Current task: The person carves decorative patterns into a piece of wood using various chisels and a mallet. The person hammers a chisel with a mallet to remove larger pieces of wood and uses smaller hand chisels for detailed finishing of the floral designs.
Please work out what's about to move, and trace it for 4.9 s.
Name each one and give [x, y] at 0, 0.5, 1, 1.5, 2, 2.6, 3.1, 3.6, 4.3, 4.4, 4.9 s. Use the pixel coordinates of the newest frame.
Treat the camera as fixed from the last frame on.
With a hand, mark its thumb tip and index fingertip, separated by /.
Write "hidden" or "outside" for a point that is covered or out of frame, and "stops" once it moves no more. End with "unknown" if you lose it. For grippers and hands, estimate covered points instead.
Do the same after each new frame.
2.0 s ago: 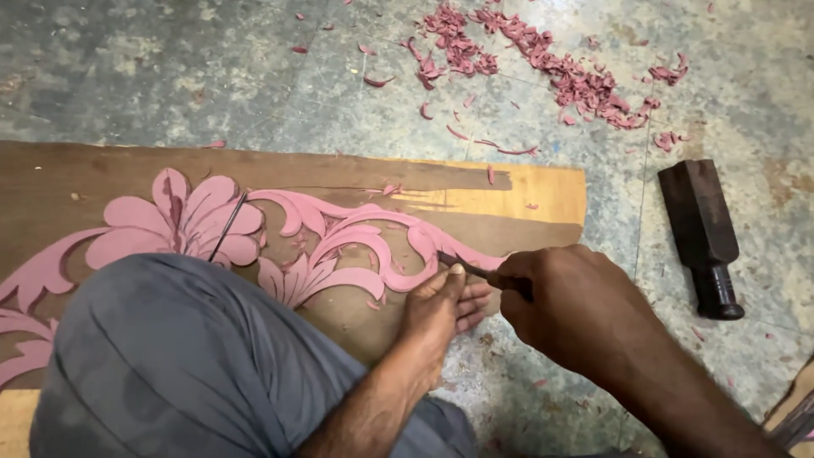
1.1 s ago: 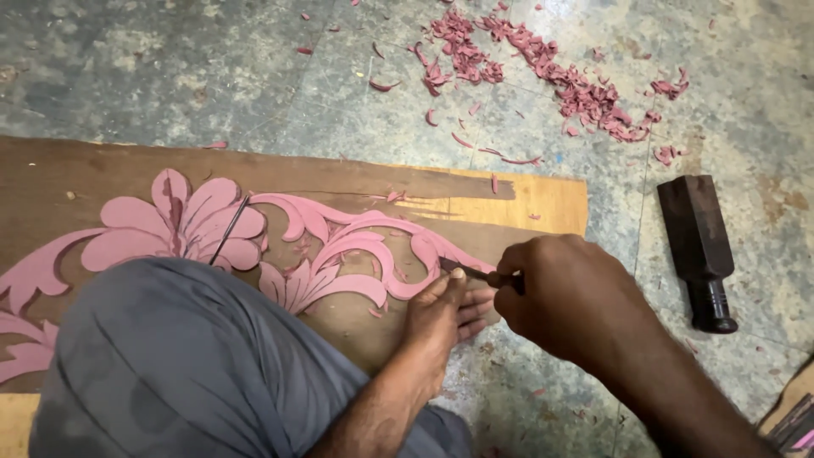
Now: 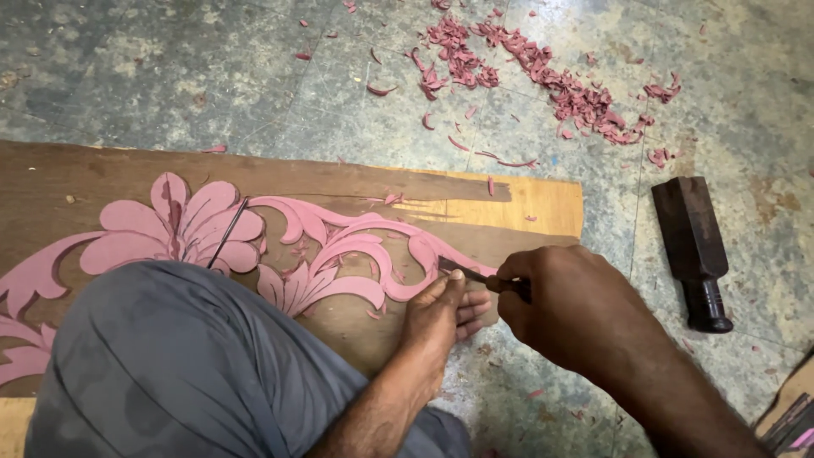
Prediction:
wooden-handled chisel with brass ferrule: [496, 284] [496, 282] [487, 277] [489, 278] [481, 267] [515, 299] [500, 294] [530, 284] [579, 297] [587, 294] [588, 296]
left hand: [456, 274]/[477, 287] [456, 273]/[480, 288] [453, 274]/[473, 283] [454, 272]/[478, 284] [451, 268]/[473, 276] [465, 298]/[491, 310] [442, 311]/[437, 253] [448, 306]/[446, 276] [458, 316]/[438, 256] [466, 317]/[439, 255] [476, 321]/[470, 303]
right hand: [512, 306]/[503, 288] [512, 306]/[502, 289] [496, 293]/[501, 290] [505, 295]/[501, 291] [489, 270]/[507, 267] [514, 329]/[521, 303] [499, 313]/[498, 293] [528, 307]/[528, 283] [576, 324]/[574, 293] [583, 322]/[583, 290] [591, 300]/[574, 310]

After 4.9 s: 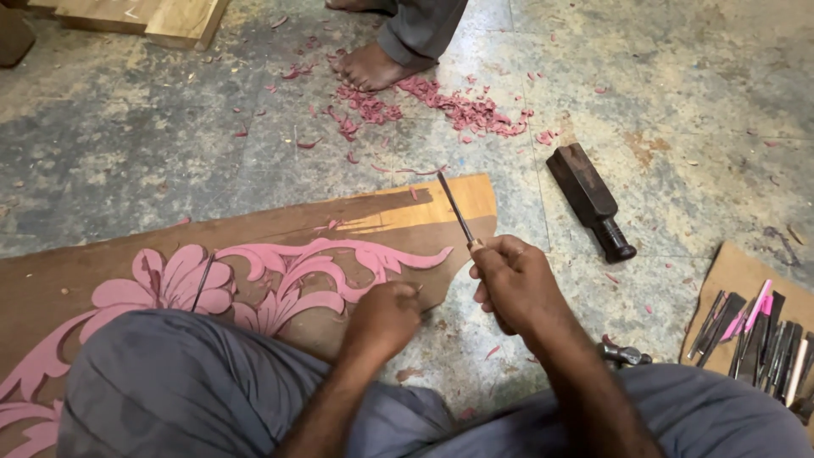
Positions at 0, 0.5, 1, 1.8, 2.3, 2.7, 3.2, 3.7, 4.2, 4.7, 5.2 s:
wooden-handled chisel with brass ferrule: [476, 248] [362, 326] [373, 330] [370, 326] [371, 318] [371, 322] [369, 311] [371, 316] [371, 306] stops
left hand: [412, 301]/[408, 289] [374, 273]/[371, 288] [386, 280]/[371, 297] [387, 277]/[372, 298] [384, 275]/[376, 294] [385, 280]/[372, 299] [382, 273]/[375, 292] [383, 277]/[370, 297] [378, 272]/[377, 289] stops
right hand: [476, 249]/[472, 264] [354, 326]/[355, 317] [369, 339]/[382, 318] [365, 325]/[376, 301] [364, 316]/[369, 297] [365, 319]/[379, 295] [364, 308]/[376, 285] [363, 315]/[374, 291] [365, 294]/[374, 273] [367, 292]/[368, 273] [367, 293]/[367, 275]

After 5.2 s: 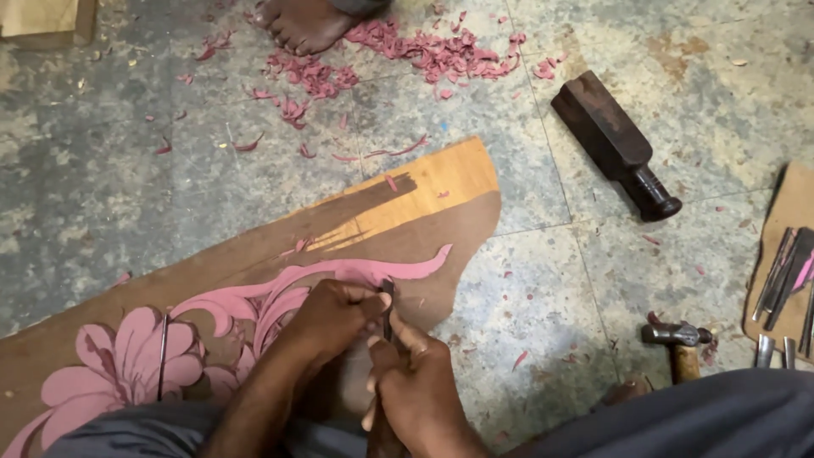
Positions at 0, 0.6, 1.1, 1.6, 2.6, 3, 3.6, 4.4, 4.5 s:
wooden-handled chisel with brass ferrule: [385, 346] [373, 346] [373, 341] [368, 342] [353, 329] [481, 269] [561, 216] [501, 240] [488, 262]
left hand: [384, 302]/[384, 322] [378, 297]/[379, 314] [376, 296]/[379, 314] [373, 297]/[379, 312] [364, 289]/[374, 301] [373, 294]/[379, 284] [394, 311]/[394, 288] [396, 316]/[396, 299] [390, 313]/[396, 298]
right hand: [372, 345]/[369, 313] [360, 339]/[350, 322] [361, 338]/[351, 322] [358, 335]/[352, 321] [346, 318]/[338, 318] [470, 265]/[462, 271] [549, 213]/[554, 172] [498, 268]/[487, 222] [481, 294]/[471, 250]

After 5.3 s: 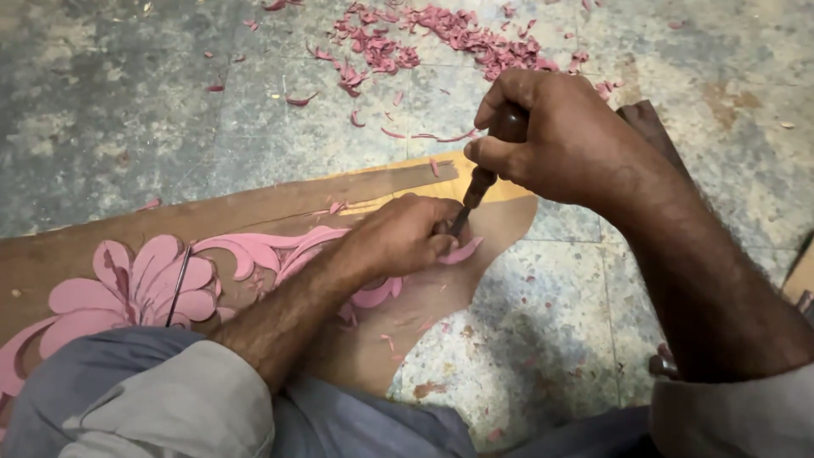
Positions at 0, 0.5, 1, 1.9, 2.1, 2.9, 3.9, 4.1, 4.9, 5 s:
wooden-handled chisel with brass ferrule: [473, 197] [473, 205] [480, 211] [462, 211] [464, 211] [471, 219] [460, 227] [469, 224] [453, 225] [448, 226]
left hand: [443, 244]/[451, 233] [438, 248]/[452, 241] [435, 253]/[449, 245] [431, 243]/[444, 236] [433, 244]/[449, 235] [429, 253]/[446, 238] [424, 254]/[434, 247] [423, 261]/[439, 243] [417, 246]/[431, 242] [417, 247]/[429, 242]
right hand: [477, 153]/[488, 129] [465, 124]/[492, 140] [498, 55]/[493, 142] outside/[568, 54] outside/[567, 51] [549, 1]/[509, 99] outside/[545, 67] [525, 12]/[489, 115] [522, 31]/[492, 139] [502, 44]/[473, 145]

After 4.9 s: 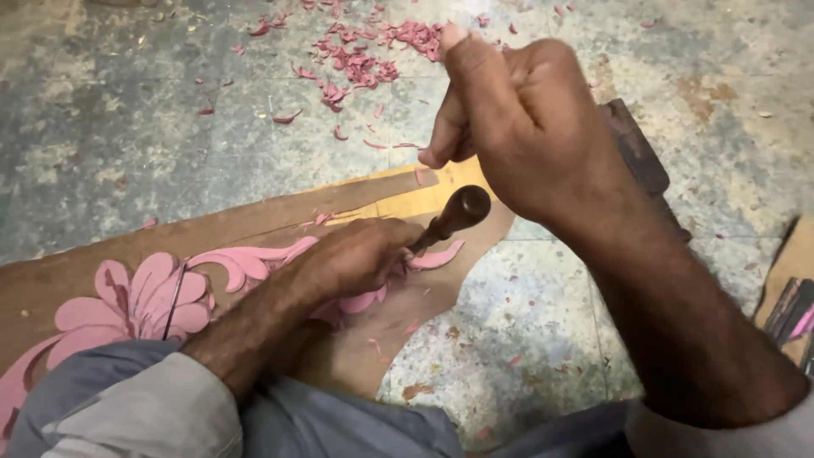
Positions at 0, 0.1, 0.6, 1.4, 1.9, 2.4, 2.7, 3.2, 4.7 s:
wooden-handled chisel with brass ferrule: [434, 233] [429, 234] [414, 240] [423, 217] [426, 224] [469, 194] [507, 167] [590, 126] [562, 155]
left hand: [399, 255]/[413, 250] [399, 256]/[412, 251] [397, 254]/[415, 249] [404, 246]/[415, 242] [399, 252]/[413, 245] [385, 252]/[403, 240] [383, 262]/[385, 250] [398, 286]/[400, 264] [405, 252]/[403, 247]
right hand: [454, 52]/[443, 151] [437, 65]/[427, 157] [392, 150]/[420, 215] [407, 85]/[427, 152] [428, 59]/[431, 126] [405, 239]/[437, 242] [508, 175]/[510, 157] [610, 130]/[603, 116] [577, 155]/[577, 145]

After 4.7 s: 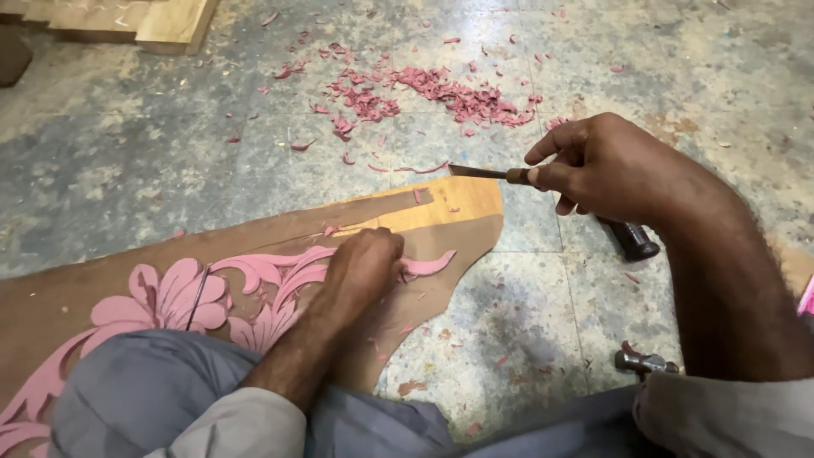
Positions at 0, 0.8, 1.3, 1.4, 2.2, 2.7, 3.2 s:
wooden-handled chisel with brass ferrule: [519, 176] [520, 177] [471, 223] [446, 236] [373, 221] [393, 225] [379, 225]
left hand: [394, 265]/[393, 260] [412, 323]/[402, 284] [389, 286]/[387, 286] [380, 260]/[377, 251] [393, 262]/[396, 249] [398, 267]/[398, 247] [393, 262]/[392, 248]
right hand: [529, 175]/[532, 168] [533, 177]/[534, 167] [479, 226]/[483, 216] [454, 235]/[457, 226] [294, 152]/[330, 150] [260, 114]/[306, 152] [322, 50]/[332, 103]

